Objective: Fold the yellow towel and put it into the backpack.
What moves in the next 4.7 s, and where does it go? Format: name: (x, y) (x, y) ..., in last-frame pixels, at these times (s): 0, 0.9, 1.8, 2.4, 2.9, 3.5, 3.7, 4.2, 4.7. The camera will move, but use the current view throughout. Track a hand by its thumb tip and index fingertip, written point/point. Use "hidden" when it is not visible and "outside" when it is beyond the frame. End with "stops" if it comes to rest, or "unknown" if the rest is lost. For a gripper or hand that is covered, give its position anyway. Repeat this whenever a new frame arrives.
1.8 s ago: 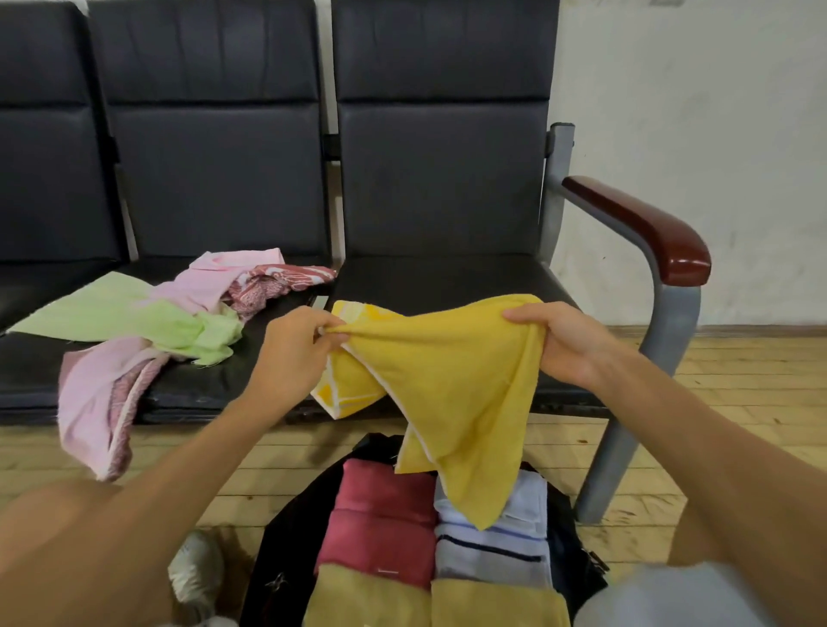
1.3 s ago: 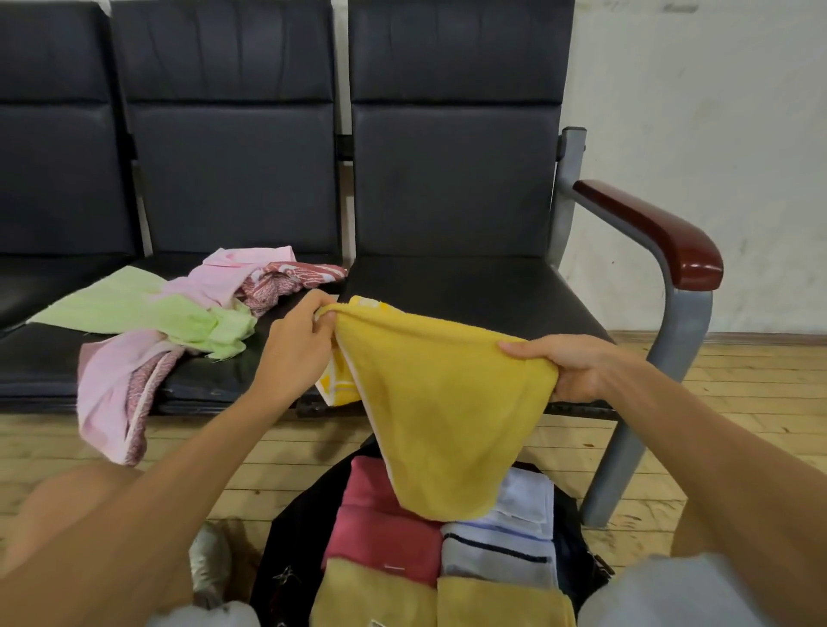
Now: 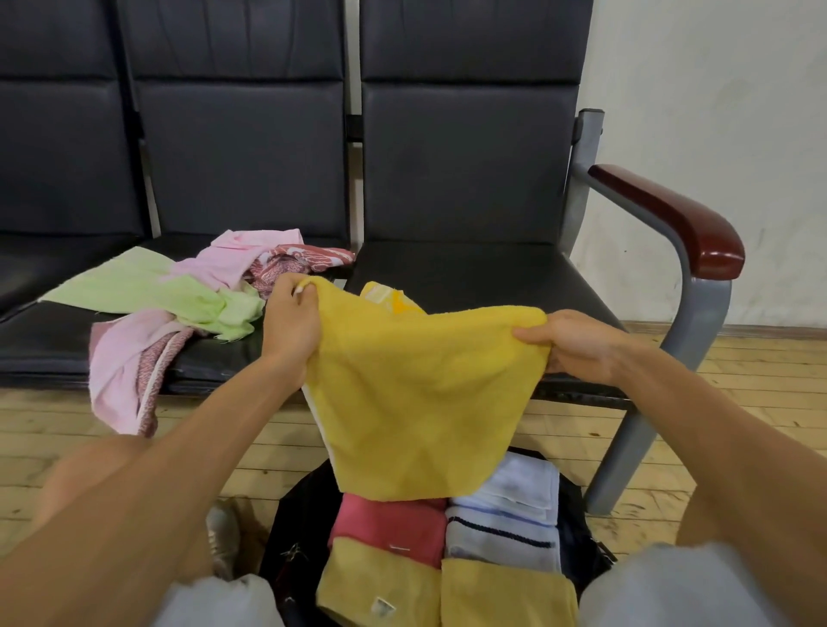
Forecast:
yellow towel with white trim: (416, 394) (423, 401) (411, 384) (413, 393) (437, 432) (437, 369) (429, 391) (426, 378) (421, 382)
left hand: (305, 281)/(315, 281) (316, 329)/(327, 332) (293, 293)/(302, 282) (296, 295)/(299, 306) (312, 278)/(334, 276) (299, 270)/(307, 282) (295, 270)/(297, 298) (290, 274)/(298, 284) (287, 269)/(288, 280)
right hand: (510, 331)/(504, 332) (537, 344)/(541, 348) (550, 303)/(554, 284) (519, 311)/(511, 319) (566, 269)/(549, 270) (583, 270)/(580, 281) (574, 291)/(570, 299) (562, 310)/(561, 312) (563, 296)/(564, 306)

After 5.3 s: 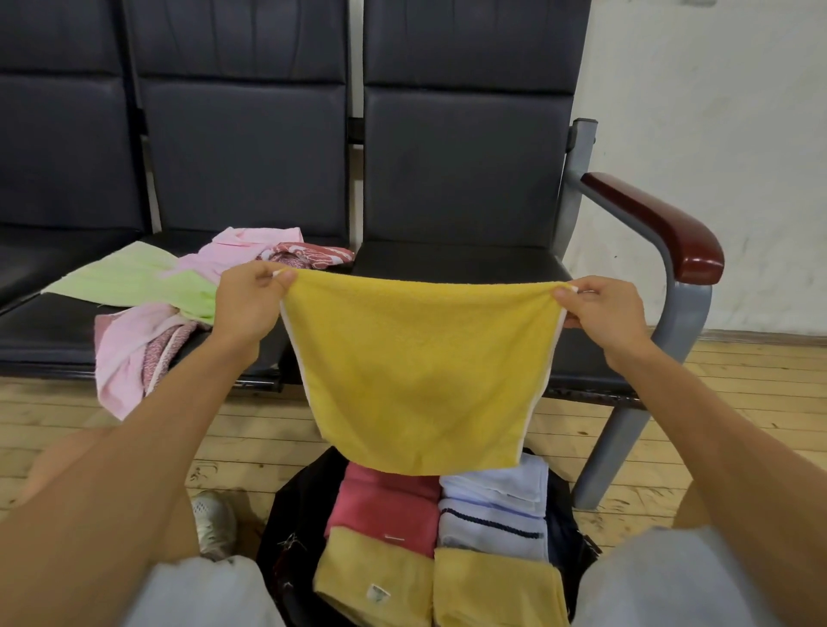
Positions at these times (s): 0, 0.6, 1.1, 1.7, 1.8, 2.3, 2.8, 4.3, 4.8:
yellow towel with white trim: (421, 372) (410, 380) (403, 388) (435, 366) (440, 362) (444, 331) (450, 336) (444, 324) (441, 327)
left hand: (291, 269)/(293, 269) (285, 259)/(289, 260) (281, 263)/(286, 265) (287, 261)/(299, 270) (291, 255)/(304, 264) (352, 233)/(360, 238) (347, 265)/(355, 270) (352, 314)/(358, 321) (349, 315)/(336, 318)
right hand: (556, 289)/(557, 287) (548, 297)/(551, 300) (535, 296)/(539, 296) (590, 265)/(580, 267) (588, 255)/(579, 260) (555, 228)/(549, 234) (555, 267)/(543, 270) (534, 326)/(543, 341) (528, 332)/(541, 328)

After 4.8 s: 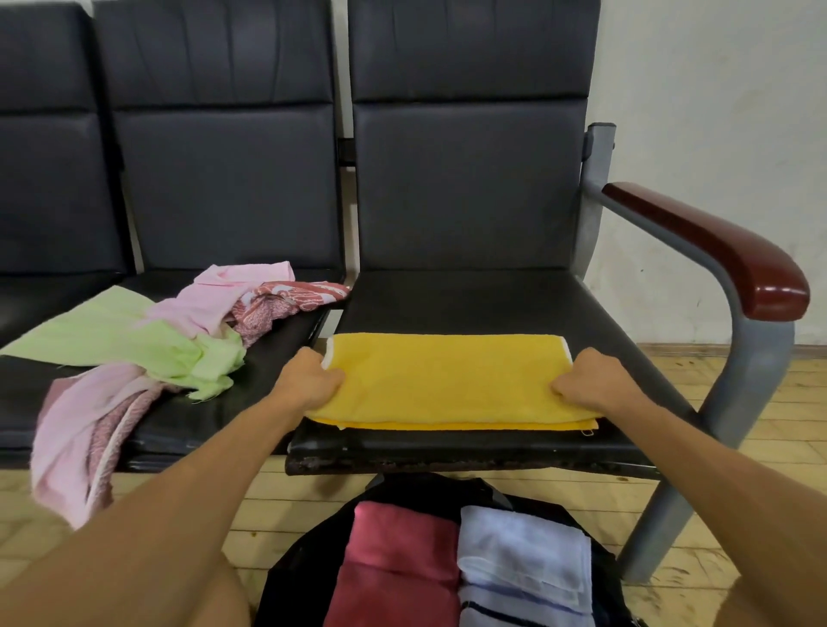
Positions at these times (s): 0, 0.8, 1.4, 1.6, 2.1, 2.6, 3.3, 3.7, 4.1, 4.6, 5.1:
yellow towel with white trim: (450, 380) (466, 400) (493, 399) (490, 396) (480, 396) (473, 361) (465, 383) (463, 394) (471, 380) (473, 371) (463, 439)
left hand: (338, 369)/(323, 373) (482, 339)/(476, 342) (494, 359)/(505, 338) (445, 377)/(469, 376) (417, 379)/(409, 399) (430, 363)/(410, 343) (418, 390)/(414, 334) (424, 391)/(417, 357) (417, 357)/(410, 356) (429, 354)/(443, 357) (408, 445)/(418, 451)
right hand: (556, 382)/(572, 375) (530, 385)/(542, 373) (546, 344)/(534, 370) (528, 341)/(525, 370) (499, 361)/(492, 372) (512, 331)/(485, 328) (498, 399)/(499, 333) (496, 385)/(509, 371) (507, 349)/(497, 343) (511, 332)/(508, 338) (514, 480)/(495, 443)

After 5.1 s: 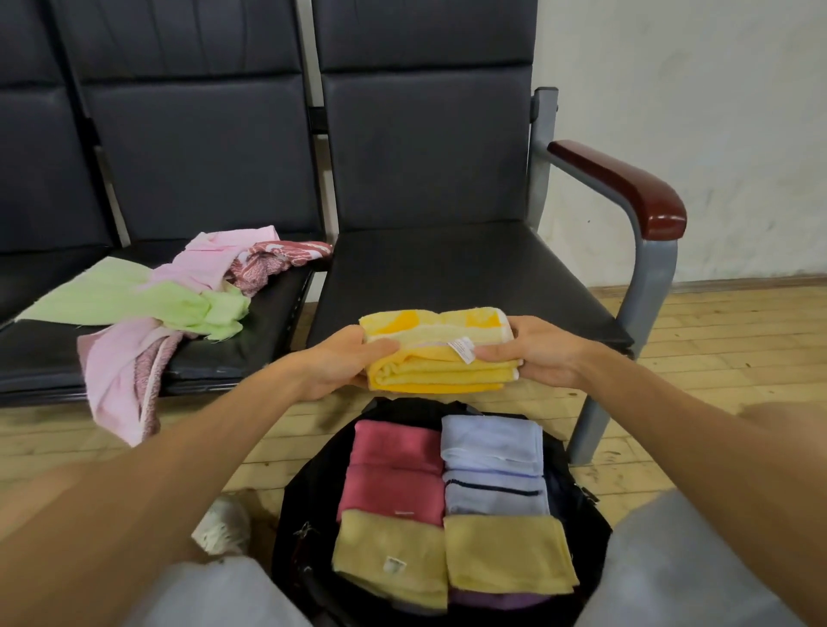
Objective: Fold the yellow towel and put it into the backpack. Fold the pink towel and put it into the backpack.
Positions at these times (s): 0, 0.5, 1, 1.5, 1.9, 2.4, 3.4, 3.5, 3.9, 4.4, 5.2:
yellow towel with white trim: (439, 350) (420, 434) (399, 438) (396, 449) (397, 437) (393, 442) stops
light pink towel: (194, 271) (194, 271) (194, 271) (194, 271) (194, 271) (194, 271) (194, 271) (194, 271) (194, 271) (194, 271) (222, 327)
light green towel: (142, 301) (142, 301) (142, 301) (142, 301) (142, 301) (142, 301) (154, 300) (152, 301) (213, 285) (327, 307) (324, 315)
left hand: (398, 342)/(405, 350) (385, 426)/(386, 425) (374, 430)/(364, 427) (368, 437)/(350, 427) (366, 432)/(357, 414) (296, 355)/(308, 351) (161, 335)/(164, 336) (159, 336)/(166, 336) (226, 317)/(216, 291) (312, 329)/(304, 298) (277, 266)/(274, 276)
right hand: (475, 355)/(462, 338) (452, 433)/(449, 430) (430, 430)/(435, 429) (426, 441)/(440, 435) (441, 435)/(445, 427) (371, 346)/(366, 347) (215, 332)/(225, 322) (227, 328)/(232, 332) (292, 250)/(278, 247) (399, 228)/(400, 242) (366, 310)/(383, 296)

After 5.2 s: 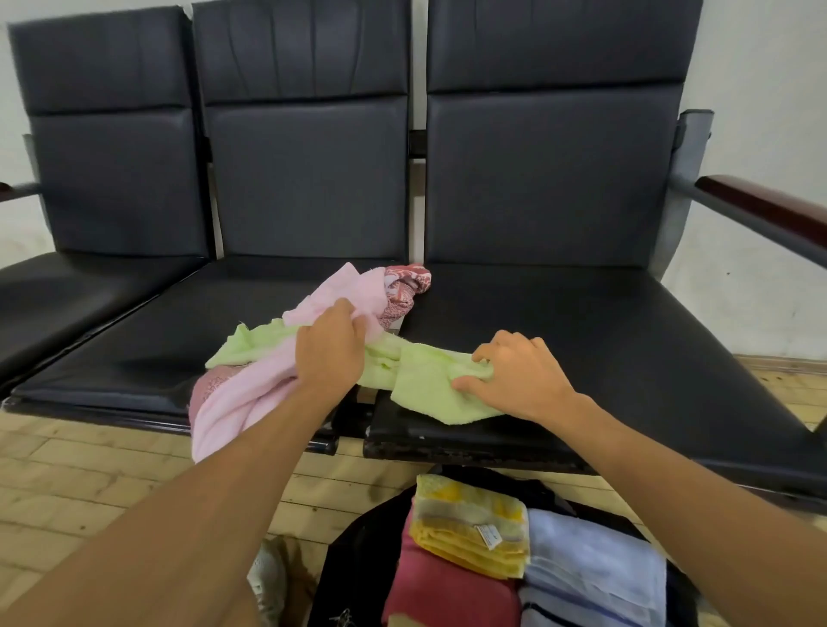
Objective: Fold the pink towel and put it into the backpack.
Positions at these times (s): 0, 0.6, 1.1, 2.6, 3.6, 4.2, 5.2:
light pink towel: (291, 356) (423, 403) (502, 358) (585, 423) (578, 437) (605, 442) (599, 454)
light green towel: (401, 370) (368, 360) stops
left hand: (355, 308)/(350, 318) (468, 324)/(479, 329) (411, 347)/(429, 348) (545, 392)/(562, 382) (585, 437)/(595, 422) (557, 419)/(562, 396) (570, 404)/(564, 412)
right hand: (452, 373)/(472, 354) (476, 294)/(444, 314) (594, 274)/(585, 277) (643, 333)/(637, 348) (638, 386)/(659, 405) (780, 371)/(764, 373) (677, 417)/(689, 437)

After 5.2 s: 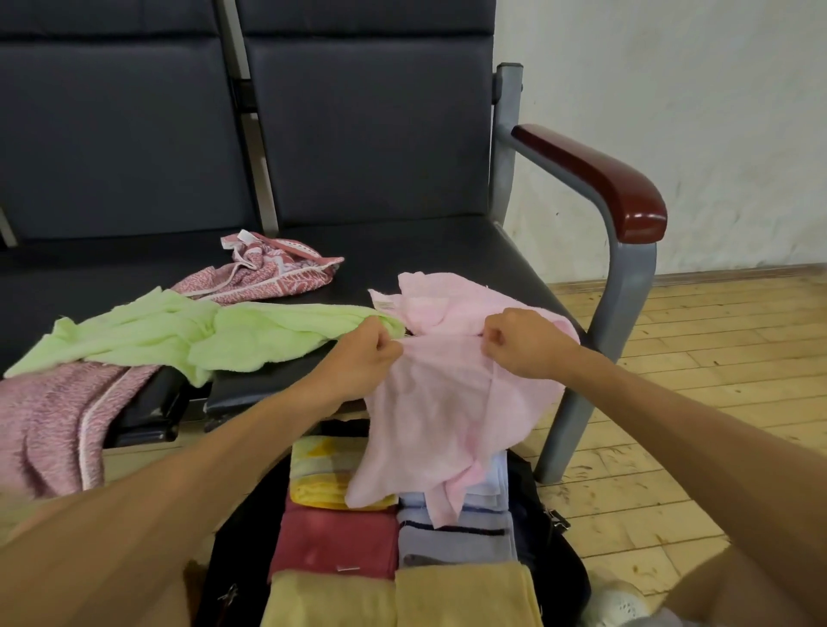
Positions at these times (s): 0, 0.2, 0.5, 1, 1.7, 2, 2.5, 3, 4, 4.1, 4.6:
light pink towel: (450, 381) (436, 383) (448, 386) (461, 374) (377, 403) (371, 417) (371, 416) (352, 419) (369, 417) (371, 417) (376, 425)
left hand: (396, 340)/(390, 348) (373, 362)/(372, 370) (423, 391)/(435, 391) (454, 331)/(462, 333) (265, 277)/(287, 279) (279, 326)/(270, 326) (231, 310)/(240, 303) (187, 312)/(178, 305) (208, 308)/(226, 309) (217, 321)/(231, 308) (224, 349)/(232, 372)
right hand: (486, 335)/(495, 349) (484, 343)/(507, 342) (471, 342)/(501, 341) (522, 310)/(513, 318) (459, 316)/(456, 280) (466, 330)/(454, 303) (464, 325)/(449, 321) (488, 338)/(476, 340) (529, 278)/(520, 275) (534, 273)/(515, 278) (506, 318)/(500, 331)

